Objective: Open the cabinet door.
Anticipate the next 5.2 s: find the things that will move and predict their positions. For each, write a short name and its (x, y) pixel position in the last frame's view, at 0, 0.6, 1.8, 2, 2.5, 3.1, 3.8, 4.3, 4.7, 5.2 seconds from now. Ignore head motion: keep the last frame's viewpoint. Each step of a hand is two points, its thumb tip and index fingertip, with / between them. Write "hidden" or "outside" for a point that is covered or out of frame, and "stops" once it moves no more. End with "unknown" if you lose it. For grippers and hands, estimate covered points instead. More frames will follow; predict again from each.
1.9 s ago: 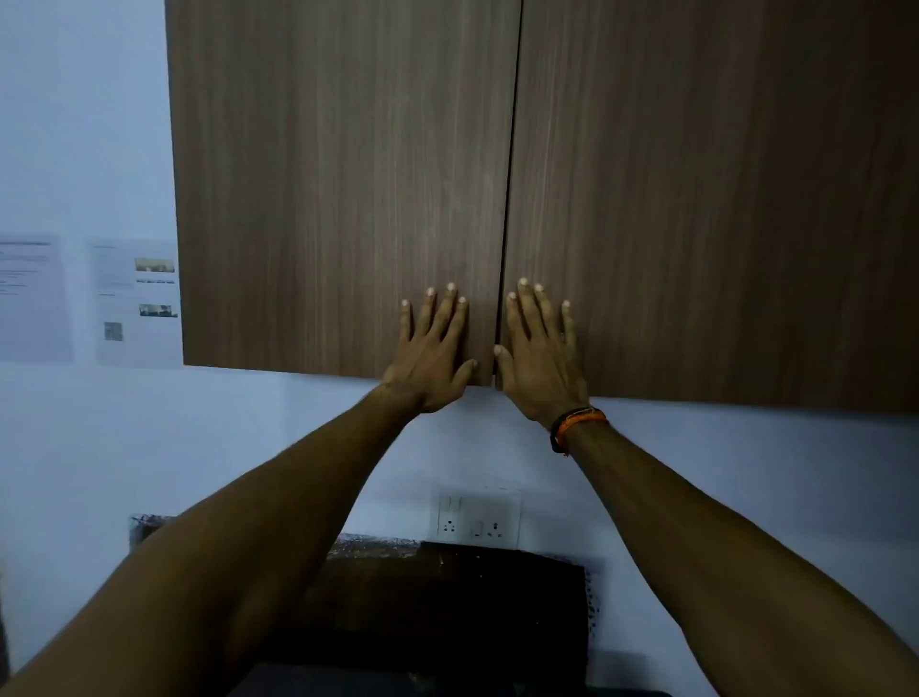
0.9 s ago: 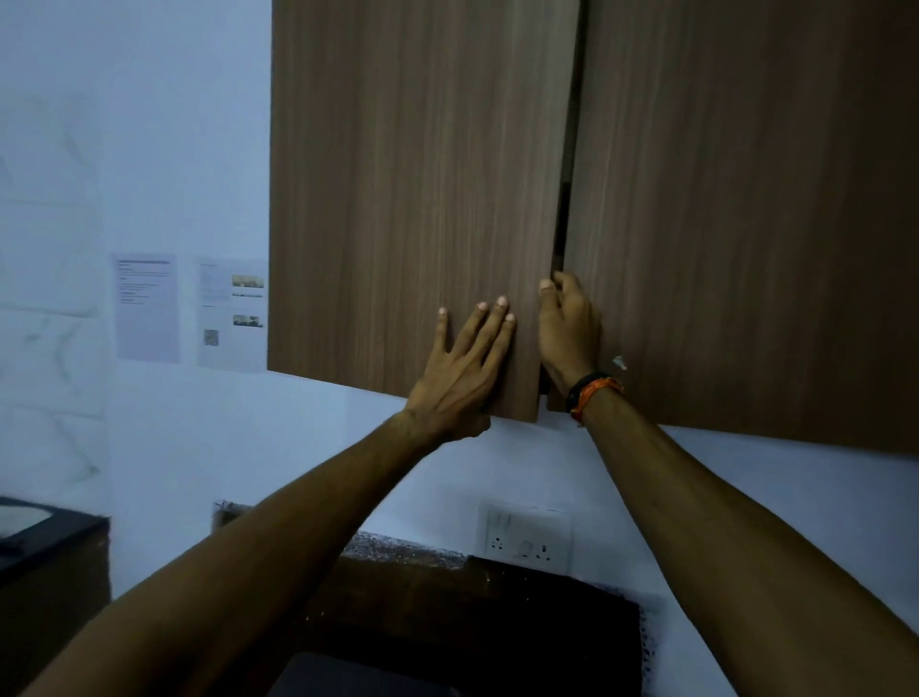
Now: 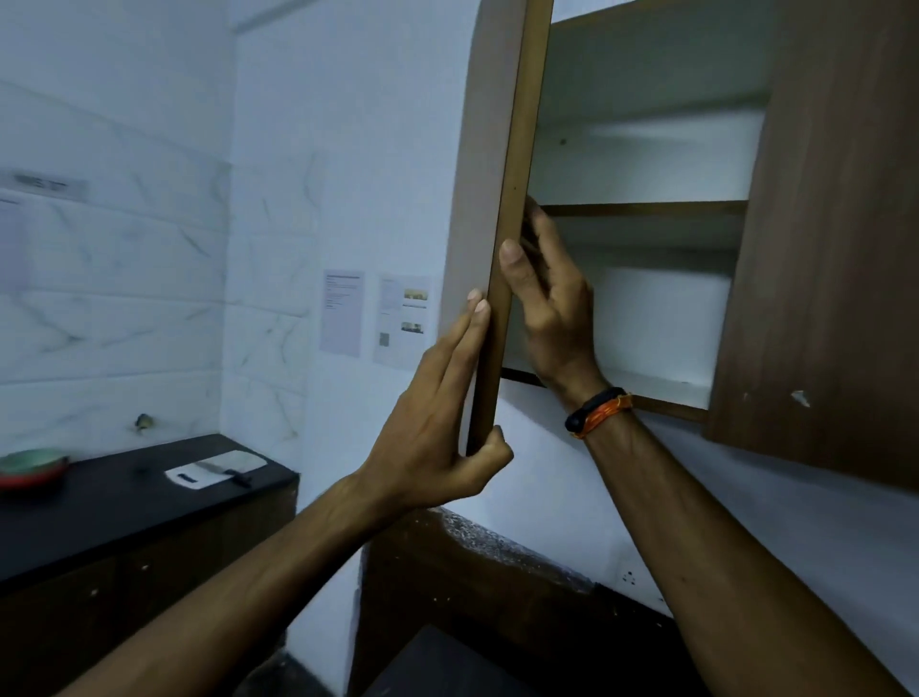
wooden cabinet door: (491, 216) (362, 188) (312, 195) (470, 287) stops
wooden cabinet door: (830, 244) (830, 244) (830, 244) (830, 244) (830, 244) outside outside outside outside hidden
left hand: (497, 424)/(478, 308) (270, 364)/(257, 266) (278, 381)/(301, 307) (371, 390)/(385, 329) (574, 410)/(587, 353) (718, 383)/(714, 355) (774, 395)/(826, 395) outside outside unknown
right hand: (509, 247)/(521, 201) (305, 247)/(317, 192) (350, 335)/(346, 275) (434, 337)/(431, 284) (653, 354)/(653, 302) (764, 390)/(774, 323) (764, 341)/(855, 267) outside unknown

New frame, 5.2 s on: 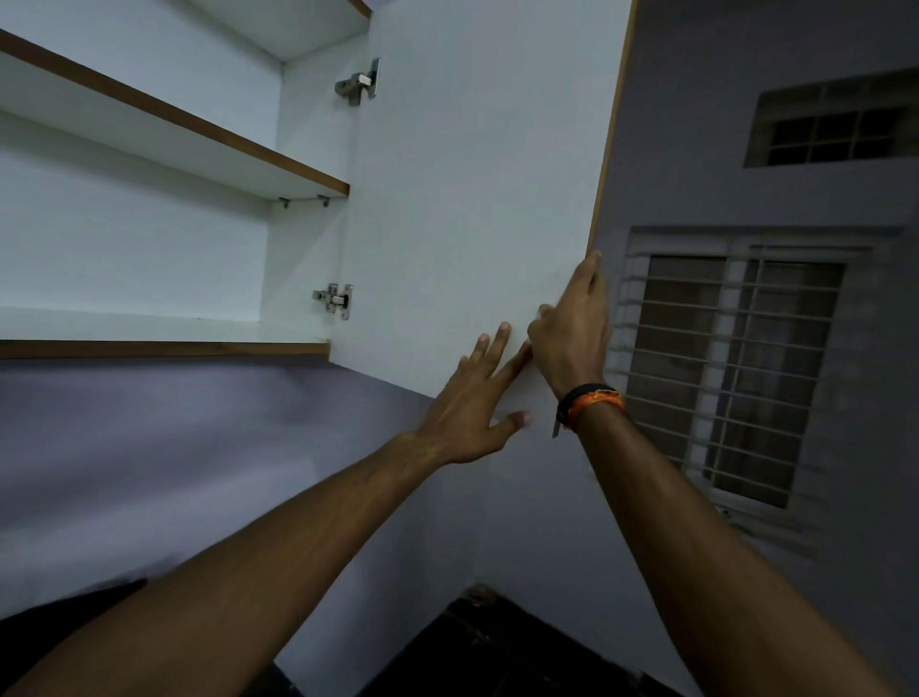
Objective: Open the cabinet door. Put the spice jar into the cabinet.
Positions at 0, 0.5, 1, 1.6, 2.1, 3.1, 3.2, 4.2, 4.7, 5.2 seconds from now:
wooden cabinet door: (481, 201) (482, 213) (486, 228) (470, 260) (470, 260) hidden hidden hidden hidden hidden
left hand: (536, 410)/(525, 338) (515, 406)/(523, 348) (486, 409)/(503, 346) (233, 417)/(254, 342) outside outside outside unknown
right hand: (547, 313)/(599, 249) (565, 331)/(578, 277) (526, 344)/(555, 284) (323, 367)/(318, 315) (15, 461)/(7, 395) outside outside outside unknown

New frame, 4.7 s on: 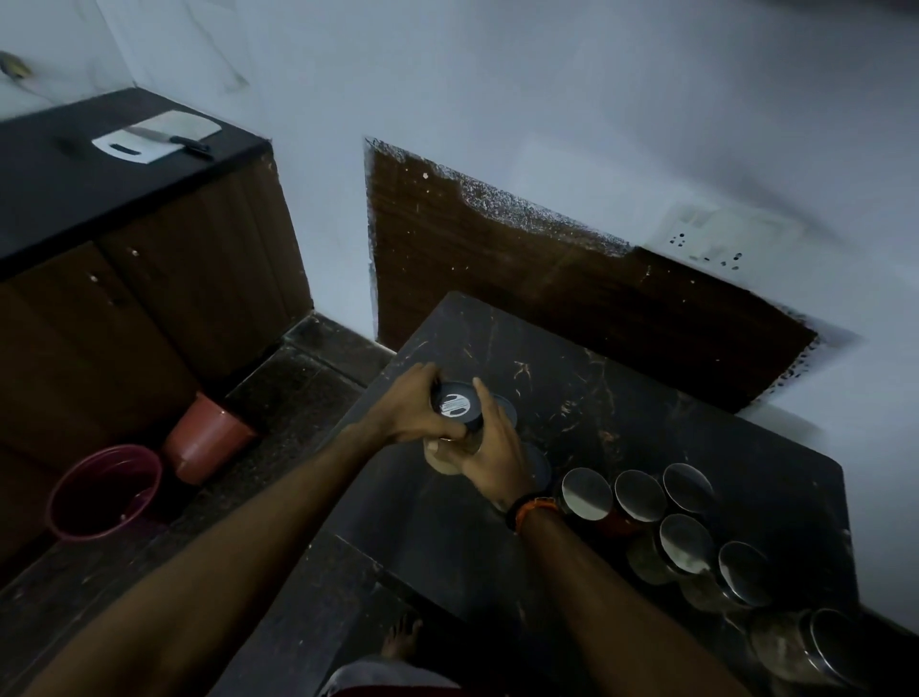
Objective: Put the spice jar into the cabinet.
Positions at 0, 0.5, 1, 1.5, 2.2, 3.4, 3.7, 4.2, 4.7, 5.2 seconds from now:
gray-lidded garam masala jar: (452, 424) (583, 348) (731, 237) (873, 155) outside outside outside outside outside outside
left hand: (469, 426)/(448, 391) (531, 310)/(553, 313) (697, 305)/(676, 222) (814, 220)/(792, 110) outside outside outside outside outside outside
right hand: (430, 445)/(478, 377) (578, 345)/(612, 294) (741, 223)/(761, 205) (913, 118)/(852, 114) outside outside outside outside outside outside

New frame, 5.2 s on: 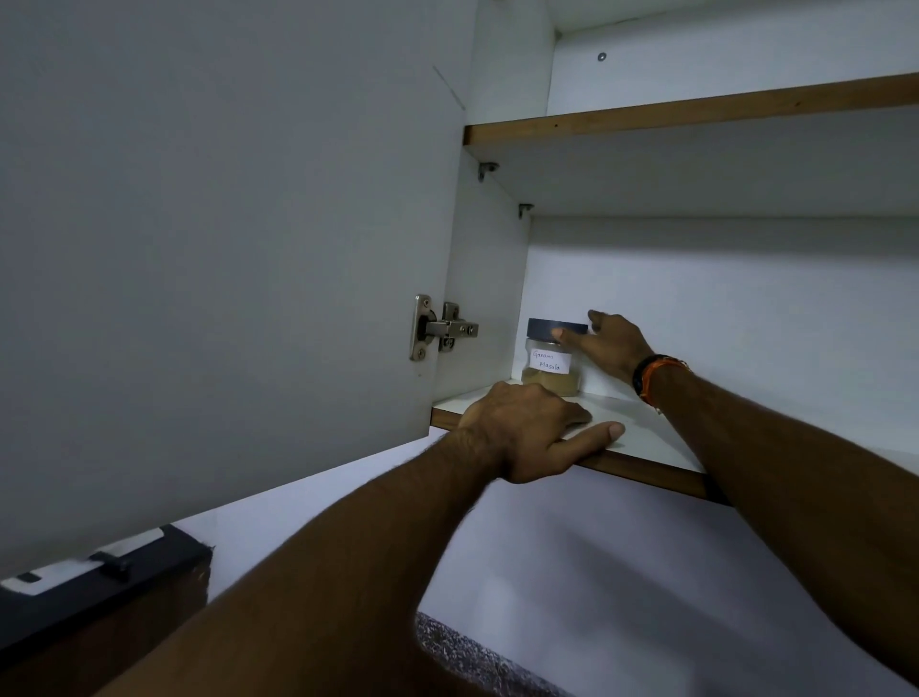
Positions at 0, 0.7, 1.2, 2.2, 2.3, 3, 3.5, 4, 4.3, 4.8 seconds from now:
left hand: (611, 419)/(574, 441) (600, 439)/(587, 458) outside/(593, 624) outside outside outside outside outside outside outside
right hand: (554, 329)/(590, 317) (632, 387)/(635, 362) (673, 690)/(659, 615) outside outside outside outside outside outside outside

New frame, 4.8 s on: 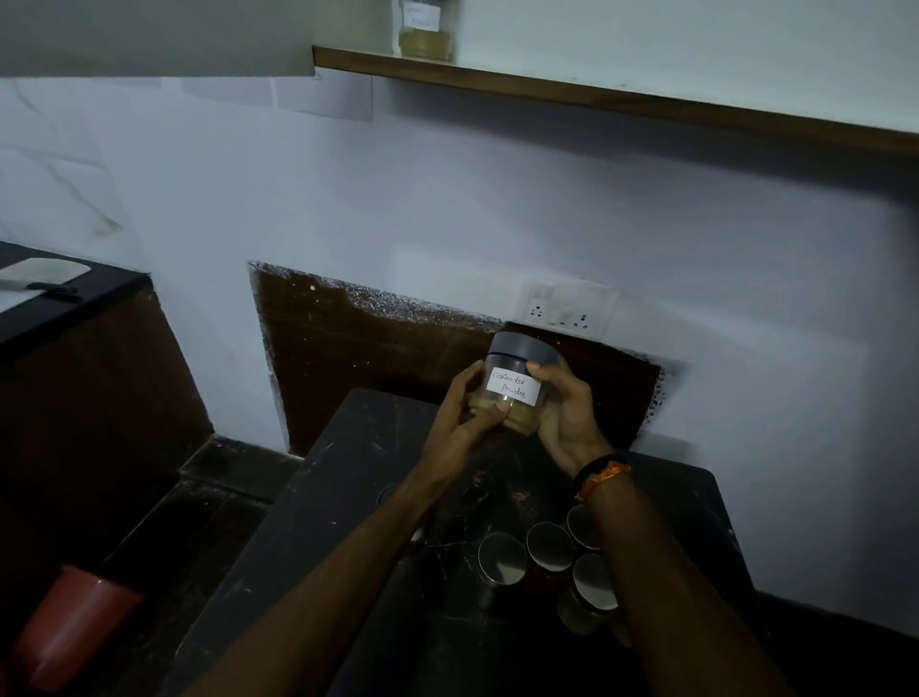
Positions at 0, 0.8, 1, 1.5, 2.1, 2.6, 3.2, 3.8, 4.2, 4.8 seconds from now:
gray-lidded coriander powder jar: (514, 382) (565, 187) (577, 106) (575, 0) outside outside (487, 19) (485, 23) (485, 16) (485, 16)
left hand: (503, 406)/(486, 364) (541, 228)/(525, 170) (548, 158)/(534, 95) (546, 64)/outside (509, 77)/(499, 68) (504, 77)/(502, 64) (500, 77)/(494, 62) (498, 78)/(494, 63) (498, 81)/(496, 66) (497, 111)/(502, 68)
right hand: (526, 371)/(525, 351) (573, 152)/(568, 145) (586, 61)/(579, 59) outside outside outside outside/(490, 3) outside outside (537, 67)/(543, 47)

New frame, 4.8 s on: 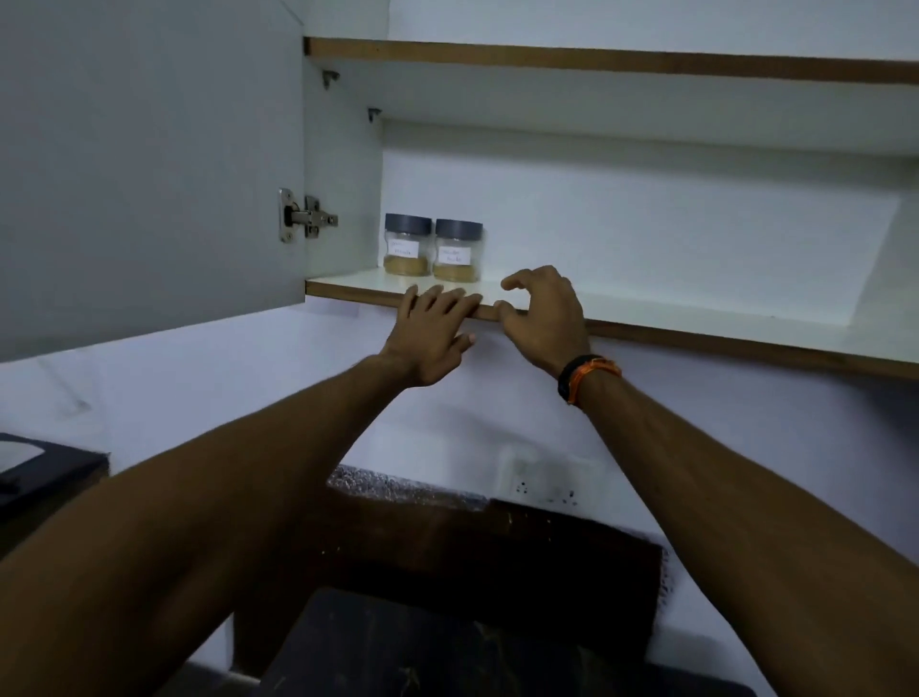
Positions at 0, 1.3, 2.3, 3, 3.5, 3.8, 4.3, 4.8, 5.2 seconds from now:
gray-lidded black pepper jar: hidden outside outside outside (472, 664) (509, 615) (567, 459) (599, 312) (579, 259)
left hand: (470, 333)/(472, 298) outside outside outside (466, 679)/(454, 635) (483, 611)/(478, 580) (518, 469)/(513, 442) (538, 354)/(535, 337) (530, 317)/(526, 299)
right hand: (503, 304)/(506, 287) outside outside outside/(431, 652) (484, 616)/(496, 585) (514, 548)/(514, 525) (566, 395)/(556, 381) (586, 279)/(564, 282) (568, 247)/(561, 242)

